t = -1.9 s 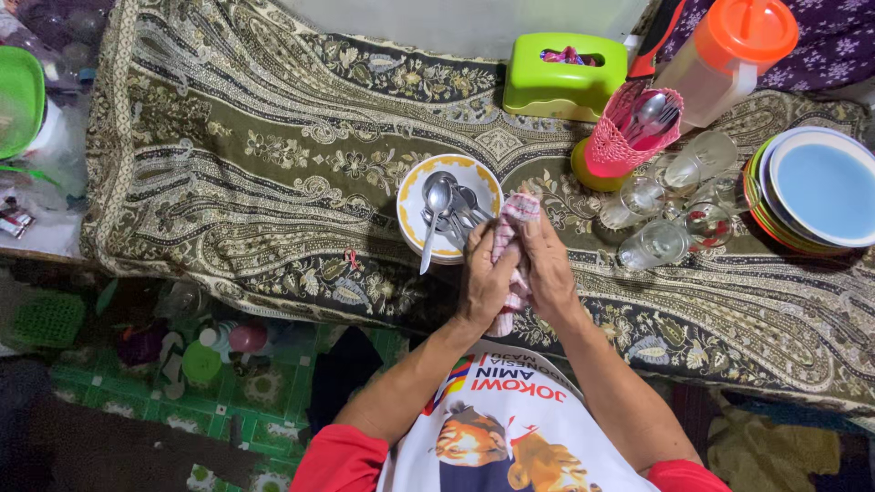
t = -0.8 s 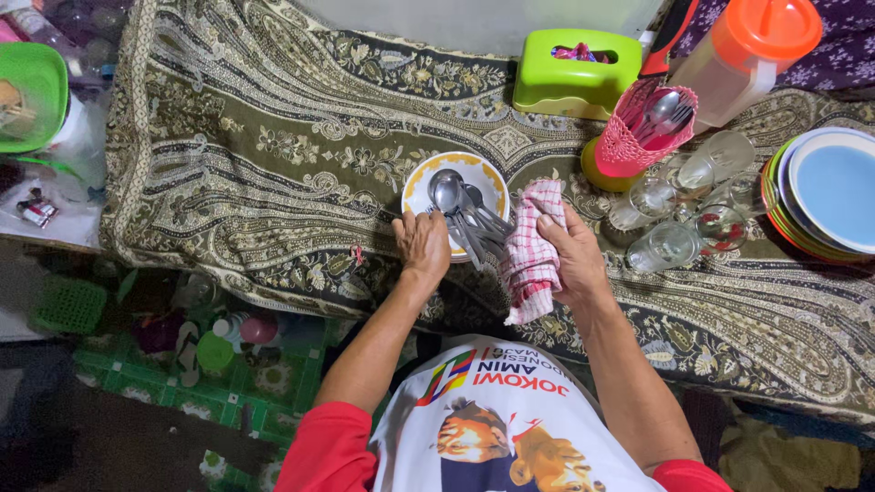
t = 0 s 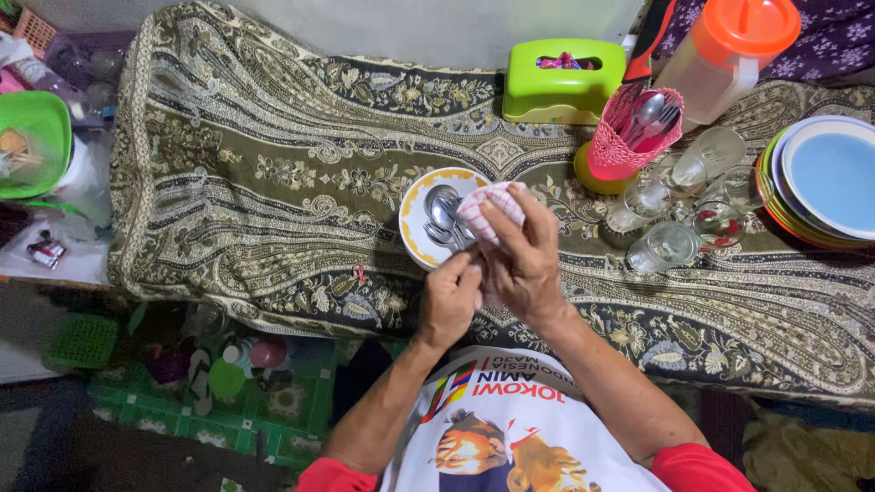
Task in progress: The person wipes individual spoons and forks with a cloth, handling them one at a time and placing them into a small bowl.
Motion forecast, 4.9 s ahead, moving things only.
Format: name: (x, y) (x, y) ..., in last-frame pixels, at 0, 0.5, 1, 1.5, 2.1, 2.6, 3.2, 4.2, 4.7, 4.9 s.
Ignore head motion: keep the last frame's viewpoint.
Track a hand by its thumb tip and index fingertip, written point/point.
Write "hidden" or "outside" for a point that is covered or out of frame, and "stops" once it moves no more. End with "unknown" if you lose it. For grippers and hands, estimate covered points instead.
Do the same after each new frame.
red and white checked cloth: (489, 223) (540, 228) (507, 226) (493, 233) (541, 255) (510, 246) (483, 232) (495, 217) (490, 216) (485, 216)
metal spoon: (470, 230) (487, 238) (488, 254) (479, 257) (469, 260) (452, 241) (463, 255) (469, 248) stops
left hand: (478, 266)/(491, 254) (473, 277)/(480, 253) (479, 288)/(490, 263) (467, 289)/(479, 261) (445, 288)/(463, 270) (453, 273)/(450, 245) (467, 280)/(470, 252) (467, 281)/(469, 251) (462, 278)/(464, 248) (461, 276)/(464, 245)
right hand: (478, 243)/(481, 211) (535, 207)/(530, 185) (512, 229)/(510, 190) (506, 252)/(499, 206) (533, 220)/(530, 200) (514, 249)/(510, 212) (492, 249)/(482, 219) (500, 234)/(488, 204) (493, 233)/(482, 204) (492, 229)/(483, 196)

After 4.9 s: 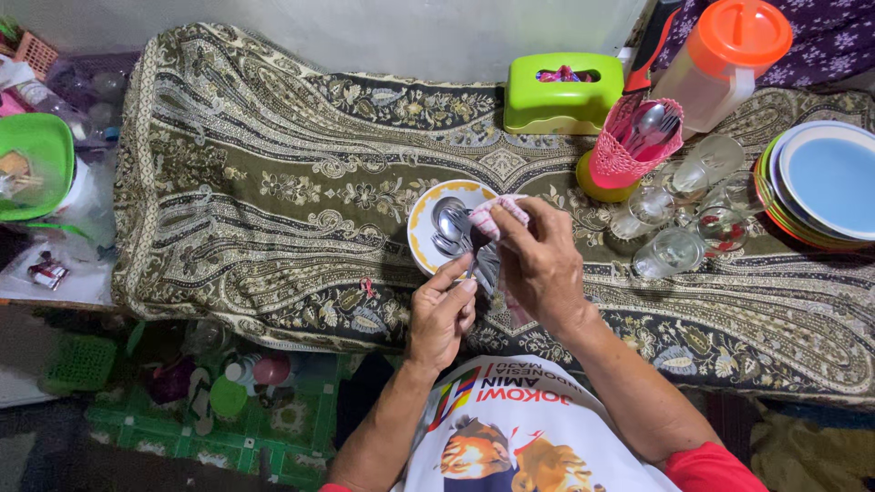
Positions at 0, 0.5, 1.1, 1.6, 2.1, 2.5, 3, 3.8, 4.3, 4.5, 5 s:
red and white checked cloth: (498, 225) (450, 282) (459, 264) (476, 254) (515, 220) (562, 218) (491, 253) (524, 253) (522, 246) (503, 238) (511, 237)
metal spoon: (474, 257) (455, 227) (464, 216) (481, 231) (483, 263) (478, 252) (480, 262) (483, 278) (479, 265) (474, 267) (480, 273)
left hand: (473, 286)/(474, 255) (395, 253)/(452, 232) (395, 254)/(459, 230) (474, 294)/(478, 260) (469, 308)/(477, 271) (450, 284)/(467, 272) (479, 302)/(485, 275) (470, 313)/(476, 284) (461, 299)/(470, 275) stops
right hand: (504, 239)/(495, 207) (459, 304)/(446, 275) (473, 286)/(456, 253) (490, 278)/(470, 242) (523, 229)/(509, 199) (579, 211)/(575, 172) (499, 274)/(488, 239) (517, 230)/(509, 199) (530, 230)/(524, 195) (514, 252)/(499, 208) (518, 238)/(507, 198)

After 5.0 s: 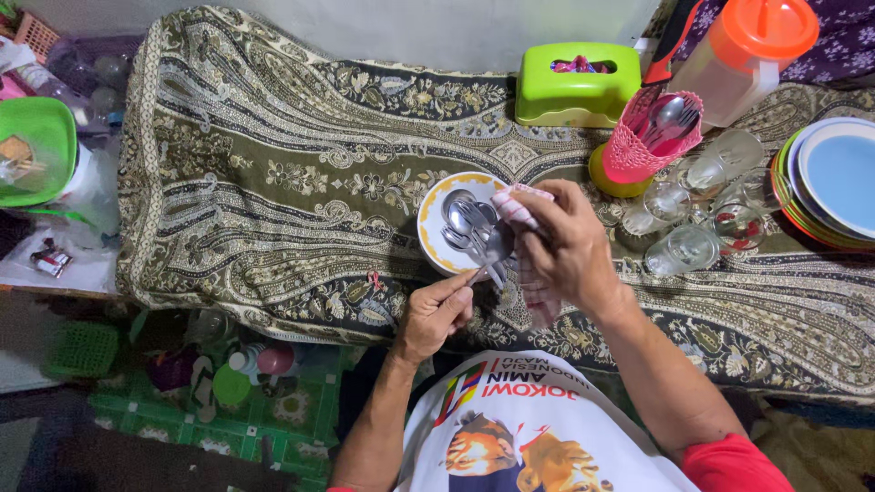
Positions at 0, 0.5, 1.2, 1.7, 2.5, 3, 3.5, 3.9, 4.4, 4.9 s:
red and white checked cloth: (521, 230) (462, 264) (495, 251) (542, 250) (519, 224) (523, 222) (471, 253) (430, 289) (400, 289) (412, 257)
metal spoon: (487, 265) (477, 226) (483, 225) (486, 266) (489, 257) (479, 254) (464, 232) (437, 237) (412, 233) (405, 272)
left hand: (467, 294)/(479, 272) (413, 249)/(470, 233) (480, 289)/(482, 247) (464, 304)/(481, 280) (481, 290)/(484, 267) (473, 288)/(476, 268) (457, 270)/(469, 254) (387, 258)/(439, 241) (362, 259)/(416, 241) (408, 301)/(417, 271)
right hand: (528, 231)/(518, 189) (477, 294)/(461, 257) (500, 264)/(484, 230) (537, 225)/(519, 191) (523, 232)/(511, 206) (522, 224)/(513, 196) (474, 268)/(458, 237) (443, 314)/(423, 287) (414, 309)/(388, 280) (417, 267)/(400, 238)

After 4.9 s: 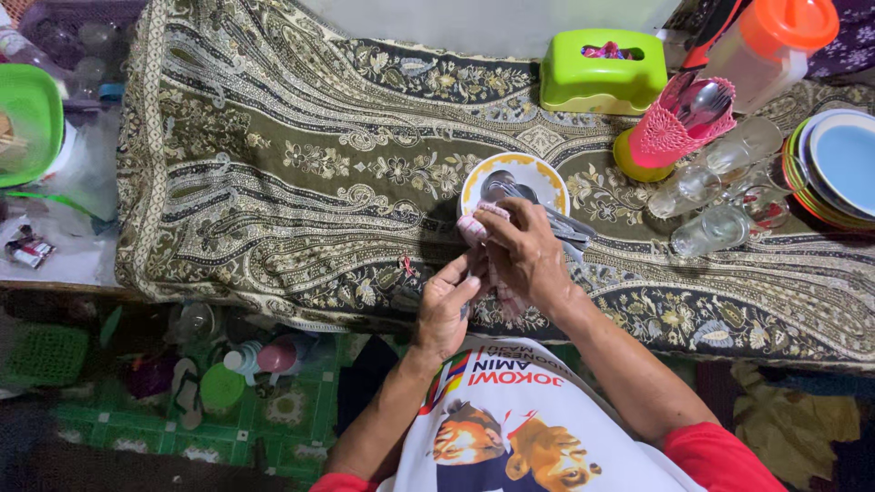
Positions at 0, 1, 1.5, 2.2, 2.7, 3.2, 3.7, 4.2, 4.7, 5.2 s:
red and white checked cloth: (484, 235) (540, 207) (540, 207) (540, 207) (540, 207) (540, 207) (540, 207) (538, 235) (521, 224) (538, 215)
metal spoon: (472, 251) (525, 204) (685, 166) (775, 68) hidden hidden hidden hidden hidden hidden
left hand: (477, 280)/(482, 250) (519, 238)/(519, 216) (667, 199)/(671, 176) (773, 28)/(761, 27) (693, 52)/(689, 82) (706, 46)/(672, 76) (670, 69)/(656, 86) (473, 179)/(486, 178) (462, 206)/(474, 196) (521, 196)/(523, 186)
right hand: (491, 244)/(478, 215) (568, 189)/(566, 172) (709, 157)/(698, 149) (811, 39)/(795, 38) (730, 75)/(722, 69) (736, 78)/(720, 77) (714, 106)/(700, 97) (552, 211)/(560, 172) (528, 214)/(522, 198) (548, 222)/(549, 179)

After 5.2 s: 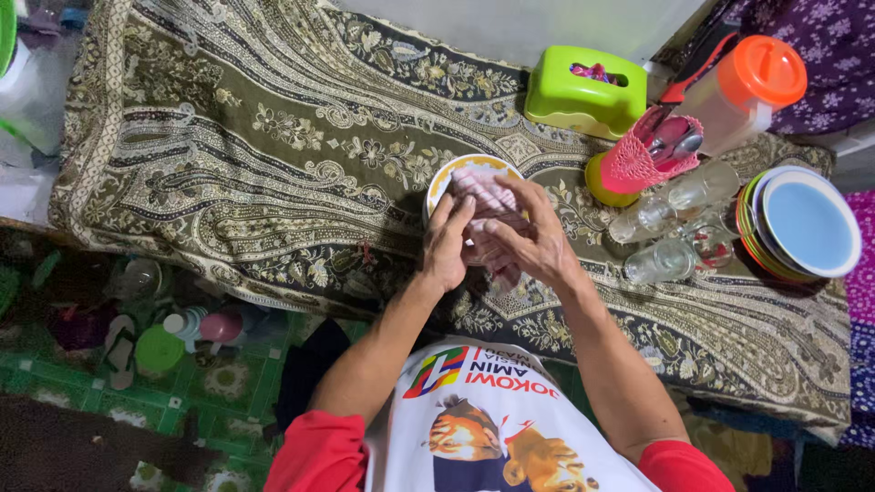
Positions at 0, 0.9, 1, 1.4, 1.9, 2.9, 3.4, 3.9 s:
red and white checked cloth: (489, 219) (563, 230) (561, 230) (562, 230) (558, 231) (521, 209) (534, 205) (536, 224)
metal spoon: hidden hidden hidden (467, 214) (461, 221) (498, 240) (525, 247) (520, 250)
left hand: (470, 197)/(476, 187) (492, 232)/(481, 221) (491, 235)/(481, 223) (482, 230)/(473, 212) (451, 227)/(449, 212) (512, 253)/(513, 247) (524, 268)/(525, 250) (515, 259)/(520, 271)
right hand: (492, 226)/(498, 184) (572, 216)/(578, 193) (572, 216)/(580, 193) (574, 215)/(579, 195) (573, 221)/(577, 195) (554, 233)/(560, 197) (554, 232)/(566, 192) (571, 245)/(588, 196)

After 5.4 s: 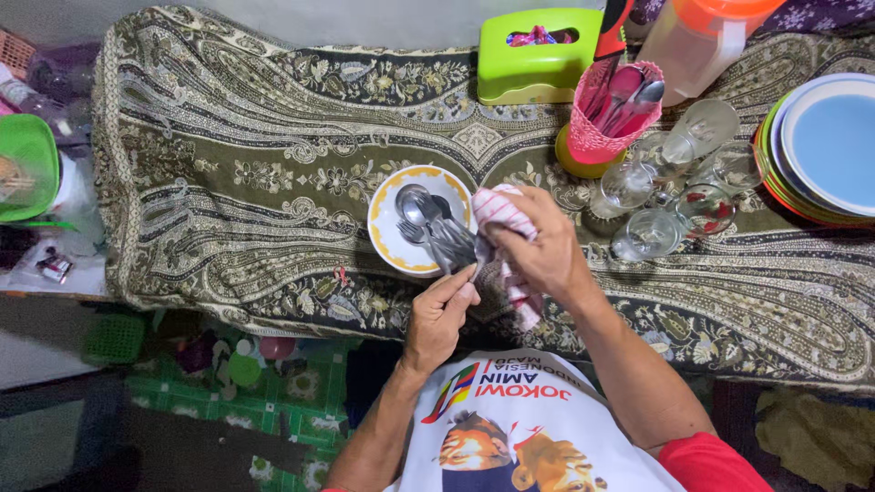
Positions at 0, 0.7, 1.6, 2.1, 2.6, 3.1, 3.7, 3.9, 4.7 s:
red and white checked cloth: (509, 239) (463, 253) (420, 245) (459, 255) (512, 241) (466, 298) (466, 290) (467, 288) (535, 283)
metal spoon: (476, 269) (403, 259) (422, 269) (449, 266) (487, 262) (485, 227) (485, 234) (485, 238) (480, 280)
left hand: (468, 291)/(475, 270) (387, 282)/(401, 264) (409, 283)/(426, 265) (448, 278)/(456, 257) (478, 275)/(491, 259) (418, 223)/(486, 222) (413, 241)/(485, 235) (416, 246)/(484, 239) (469, 299)/(483, 276)
right hand: (496, 238)/(496, 199) (458, 236)/(463, 203) (429, 261)/(416, 220) (468, 269)/(458, 230) (518, 253)/(514, 215) (484, 322)/(463, 283) (484, 314)/(466, 272) (479, 321)/(456, 282) (513, 247)/(512, 221)

